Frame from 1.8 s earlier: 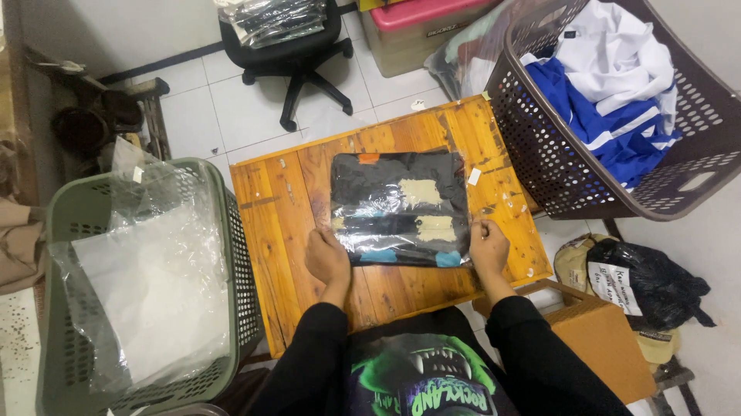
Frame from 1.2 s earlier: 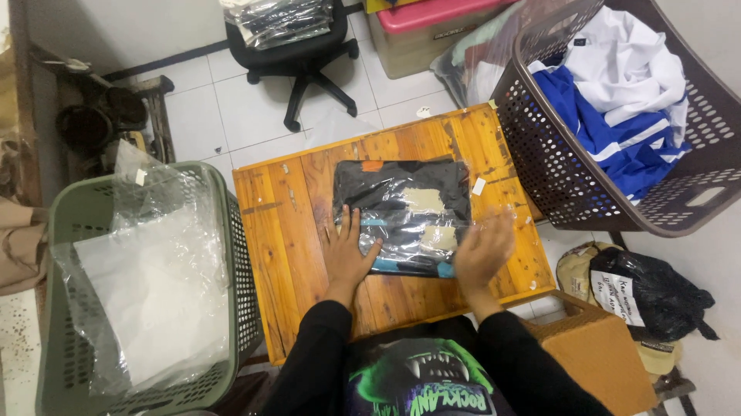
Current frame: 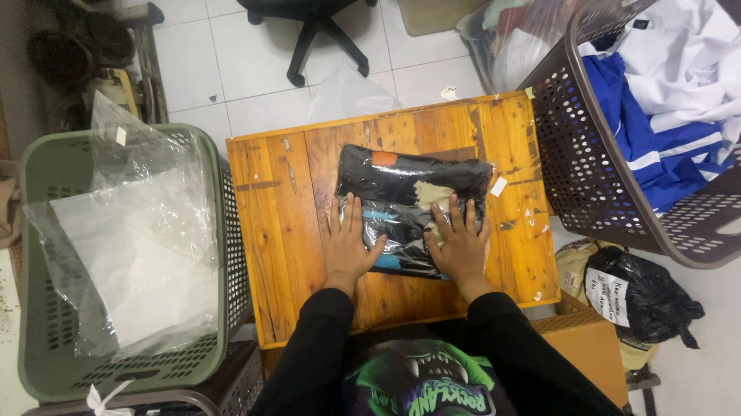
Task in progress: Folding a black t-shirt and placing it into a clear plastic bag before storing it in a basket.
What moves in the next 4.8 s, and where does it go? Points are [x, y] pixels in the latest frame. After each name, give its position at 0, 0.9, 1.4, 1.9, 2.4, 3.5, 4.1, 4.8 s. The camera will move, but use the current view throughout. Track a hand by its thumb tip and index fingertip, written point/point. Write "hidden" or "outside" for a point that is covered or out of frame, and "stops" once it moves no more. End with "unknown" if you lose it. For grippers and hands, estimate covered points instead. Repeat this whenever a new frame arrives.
black t-shirt in clear plastic bag: [410, 213] [407, 253] [408, 240] [408, 246] [411, 252] [399, 273] [398, 265] [420, 250]
left hand: [385, 236]/[359, 198] [392, 260]/[379, 226] [391, 229]/[377, 197] [390, 274]/[382, 242] [357, 265]/[324, 245] [352, 301]/[330, 273] [364, 307]/[337, 277] [365, 301]/[367, 277]
right hand: [427, 233]/[433, 204] [421, 256]/[426, 223] [412, 226]/[424, 187] [434, 272]/[434, 238] [473, 251]/[485, 227] [445, 275]/[459, 245] [480, 253]/[484, 239] [487, 235]/[490, 236]

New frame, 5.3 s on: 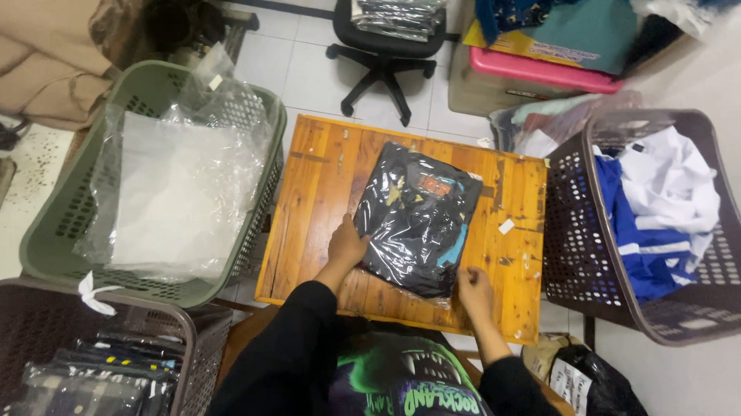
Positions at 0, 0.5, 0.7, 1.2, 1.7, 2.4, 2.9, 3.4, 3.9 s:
black t-shirt in clear plastic bag: [417, 220] [411, 247] [411, 249] [404, 279] [351, 300] outside outside outside outside
left hand: [372, 239]/[356, 221] [371, 274]/[362, 265] [372, 275]/[366, 270] [359, 292]/[350, 280] [287, 339]/[284, 317] outside outside outside outside
right hand: [460, 268]/[468, 270] [452, 276]/[454, 268] [456, 280]/[458, 265] [435, 290]/[443, 282] [385, 308]/[395, 302] outside/[122, 409] outside outside outside

